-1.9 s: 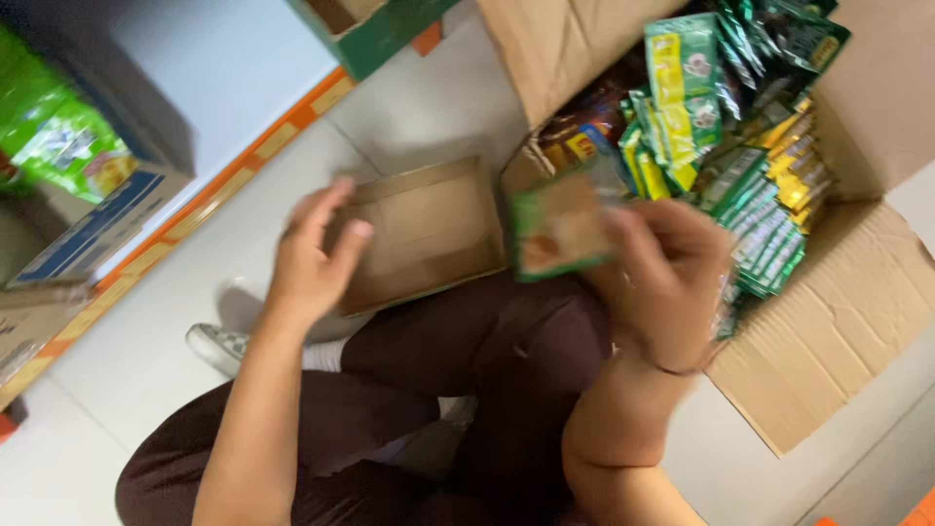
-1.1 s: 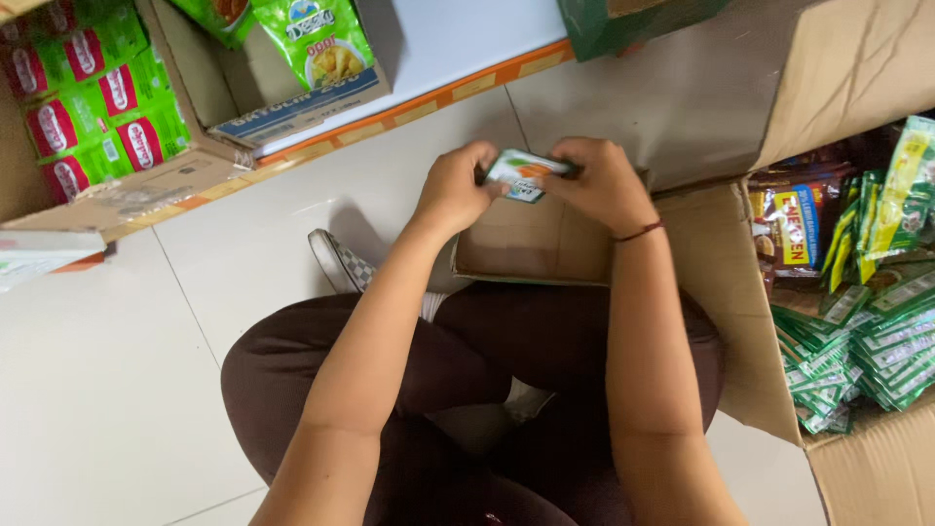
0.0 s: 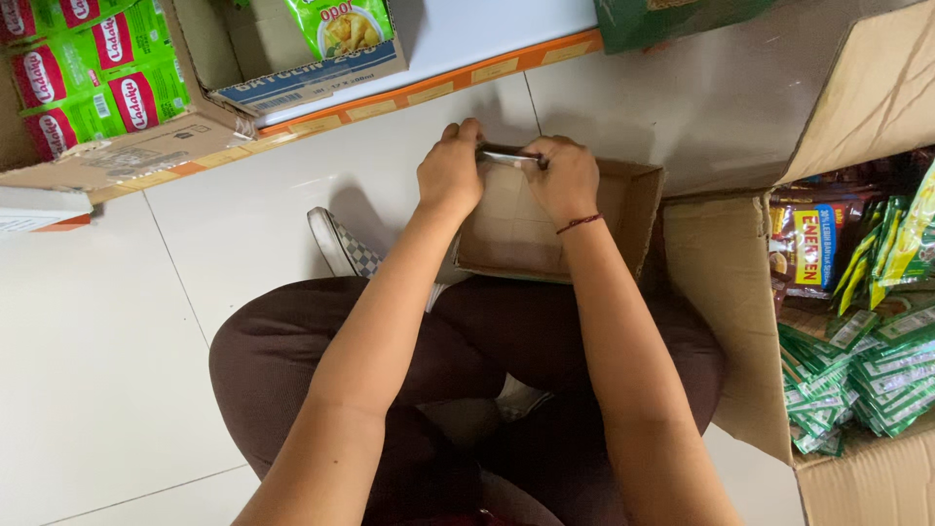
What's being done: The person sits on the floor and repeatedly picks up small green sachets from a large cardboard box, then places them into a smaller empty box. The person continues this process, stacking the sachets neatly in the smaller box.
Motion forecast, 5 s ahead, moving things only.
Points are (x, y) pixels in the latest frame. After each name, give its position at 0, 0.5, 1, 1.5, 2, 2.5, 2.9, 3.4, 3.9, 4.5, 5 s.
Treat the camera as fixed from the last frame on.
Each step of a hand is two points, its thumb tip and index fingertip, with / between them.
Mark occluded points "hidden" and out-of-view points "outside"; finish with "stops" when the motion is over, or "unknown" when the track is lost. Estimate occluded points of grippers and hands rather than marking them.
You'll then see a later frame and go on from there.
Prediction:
green and white spice sachet: hidden hidden hidden hidden hidden hidden (832, 345) (714, 255) (531, 137) (507, 167) (503, 149)
left hand: (484, 167)/(478, 139) (485, 153)/(485, 140) (484, 151)/(484, 146) (485, 146)/(482, 131) (494, 140)/(490, 125) (491, 144)/(491, 123) (492, 151)/(494, 131) (558, 173)/(562, 190) (514, 144)/(513, 139) (480, 153)/(482, 147) (476, 155)/(479, 136)
right hand: (521, 161)/(523, 157) (528, 161)/(542, 156) (532, 159)/(536, 155) (529, 160)/(552, 139) (617, 198)/(653, 187) (833, 326)/(854, 366) (863, 379)/(863, 395) (737, 315)/(751, 334) (559, 142)/(592, 66) (527, 170)/(531, 164) (521, 157)/(538, 164)

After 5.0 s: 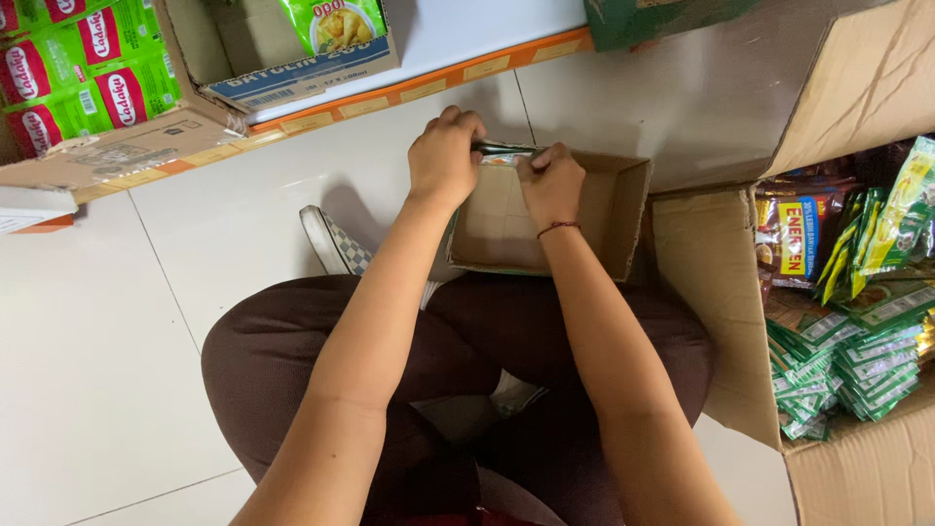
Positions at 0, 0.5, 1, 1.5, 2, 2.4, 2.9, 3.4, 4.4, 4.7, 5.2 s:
green and white spice sachet: hidden hidden hidden hidden hidden hidden (901, 376) (639, 146) (507, 173) (499, 172) (491, 158)
left hand: (476, 158)/(478, 139) (478, 147)/(480, 146) (474, 148)/(477, 149) (486, 156)/(485, 135) (489, 140)/(486, 117) (481, 132)/(482, 115) (486, 141)/(489, 110) (495, 103)/(523, 135) (479, 163)/(482, 153) (470, 161)/(475, 154) (467, 164)/(476, 140)
right hand: (519, 159)/(536, 167) (514, 166)/(521, 167) (511, 171)/(517, 165) (550, 185)/(559, 188) (845, 338)/(854, 353) (804, 326)/(818, 357) (902, 394)/(871, 404) (662, 187)/(662, 168) (541, 170)/(540, 162) (523, 176)/(523, 169) (511, 161)/(523, 161)

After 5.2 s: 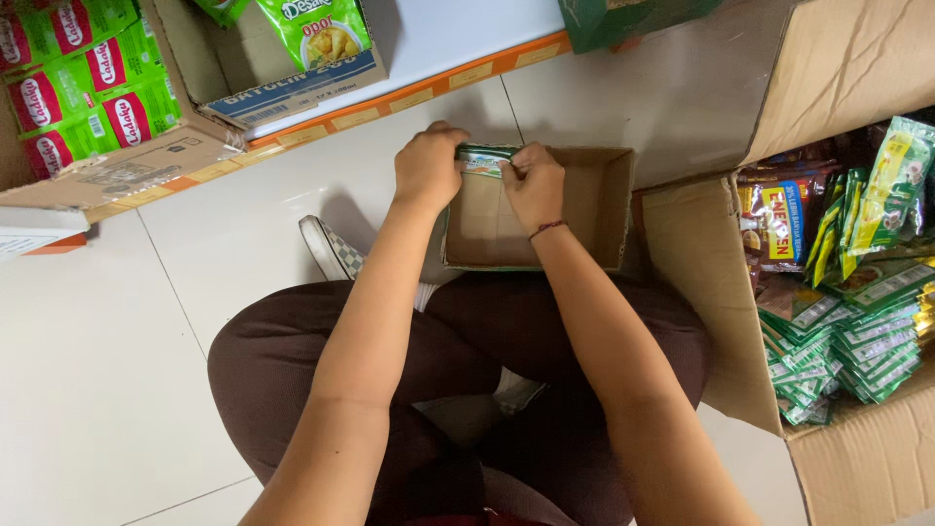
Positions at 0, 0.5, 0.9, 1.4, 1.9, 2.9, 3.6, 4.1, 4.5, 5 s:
green and white spice sachet: hidden hidden hidden hidden hidden hidden (832, 335) (572, 195) (511, 178) (489, 169)
left hand: (460, 167)/(467, 144) (459, 155)/(470, 153) (481, 165)/(487, 152) (454, 157)/(462, 124) (456, 161)/(465, 139) (474, 153)/(474, 123) (478, 148)/(479, 125) (483, 117)/(508, 172) (497, 161)/(497, 131) (471, 154)/(477, 147)
right hand: (503, 163)/(515, 163) (503, 173)/(518, 175) (500, 192)/(506, 192) (487, 181)/(521, 187) (476, 173)/(505, 186) (816, 282)/(834, 295) (883, 363)/(900, 393) (623, 228)/(629, 226) (509, 233)/(530, 202) (506, 172)/(520, 177)

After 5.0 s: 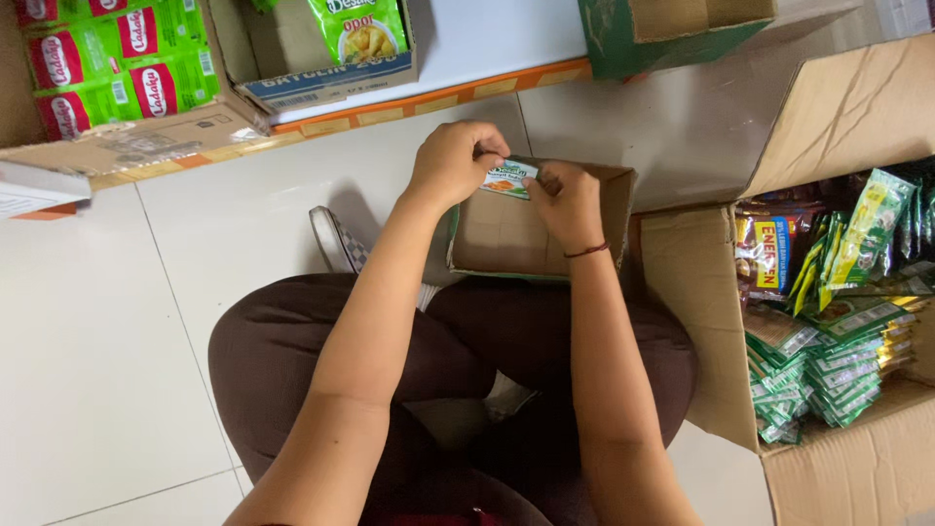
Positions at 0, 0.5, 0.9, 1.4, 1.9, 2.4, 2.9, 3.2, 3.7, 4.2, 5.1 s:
green and white spice sachet: (508, 178) (492, 175) (488, 166) (490, 169) (498, 170) (501, 172) (501, 172) (501, 172) hidden hidden hidden
green and white spice sachet: hidden hidden hidden hidden hidden hidden (784, 338) (849, 370) (549, 165) (517, 179) (494, 176)
left hand: (499, 161)/(506, 156) (473, 181)/(465, 140) (465, 166)/(465, 150) (470, 163)/(467, 150) (487, 152)/(477, 138) (490, 144)/(484, 114) (495, 150)/(493, 122) (508, 141)/(505, 121) (520, 157)/(516, 142) (500, 172)/(506, 160) (466, 169)/(468, 164)
right hand: (527, 183)/(540, 189) (512, 188)/(524, 183) (500, 177)/(515, 177) (500, 186)/(510, 187) (533, 197)/(546, 209) (796, 323)/(820, 348) (780, 349)/(790, 374) (839, 389)/(866, 424) (576, 199)/(577, 208) (530, 176)/(541, 167) (510, 177)/(522, 175)

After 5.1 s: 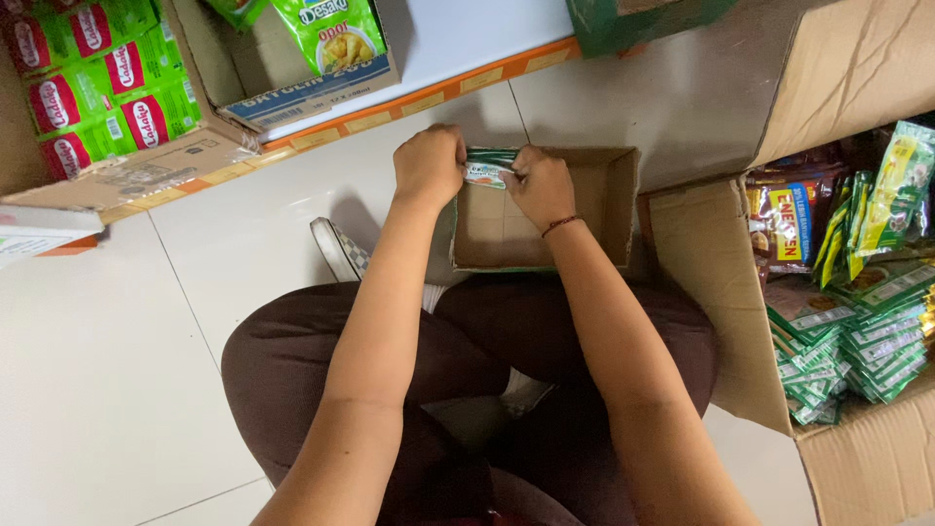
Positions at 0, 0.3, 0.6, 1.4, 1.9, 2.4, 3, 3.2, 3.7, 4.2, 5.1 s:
green and white spice sachet: (488, 172) (488, 166) (491, 162) (494, 170) (499, 172) (517, 178) (517, 178) (517, 178) hidden hidden hidden
green and white spice sachet: hidden hidden hidden hidden hidden hidden (832, 349) (844, 365) (564, 173) (510, 174) (486, 168)
left hand: (460, 168)/(461, 163) (465, 179)/(458, 125) (468, 176)/(471, 144) (472, 176)/(475, 146) (482, 168)/(475, 135) (489, 162)/(481, 137) (523, 160)/(518, 127) (588, 225)/(591, 223) (526, 165)/(515, 165) (487, 168)/(489, 160) (453, 180)/(465, 136)
right hand: (507, 172)/(519, 167) (503, 170)/(517, 167) (503, 171)/(519, 165) (479, 224)/(490, 212) (552, 215)/(556, 196) (826, 304)/(841, 344) (845, 366)/(865, 386) (824, 355)/(851, 355) (573, 239)/(588, 209) (538, 172)/(538, 158) (498, 172)/(508, 165)

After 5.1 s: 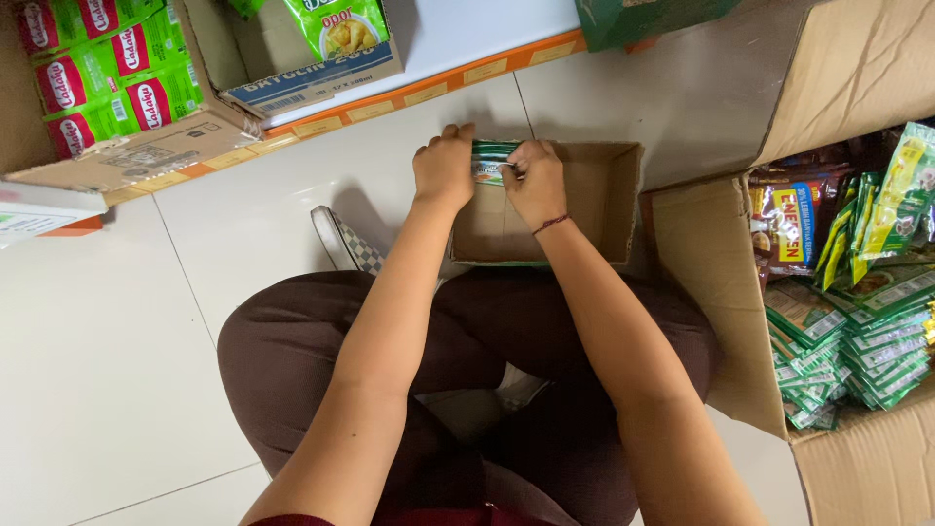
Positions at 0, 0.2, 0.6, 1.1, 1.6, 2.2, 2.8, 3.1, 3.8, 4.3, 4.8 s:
green and white spice sachet: hidden hidden hidden hidden hidden hidden hidden hidden (847, 362) (692, 221) (482, 147)
left hand: (457, 177)/(471, 132) (456, 167)/(471, 139) (456, 169)/(471, 142) (463, 173)/(472, 141) (467, 171)/(474, 140) (463, 170)/(474, 139) (472, 175)/(471, 131) (493, 180)/(472, 126) (517, 225)/(480, 117) (628, 198)/(621, 225) (466, 153)/(454, 149)
right hand: (503, 170)/(512, 163) (509, 166)/(518, 152) (497, 223)/(496, 212) (491, 209)/(495, 195) (512, 213)/(523, 201) (496, 211)/(514, 188) (543, 205)/(576, 203) (785, 274)/(805, 283) (857, 381)/(868, 393) (714, 254)/(728, 252) (540, 146)/(551, 98)

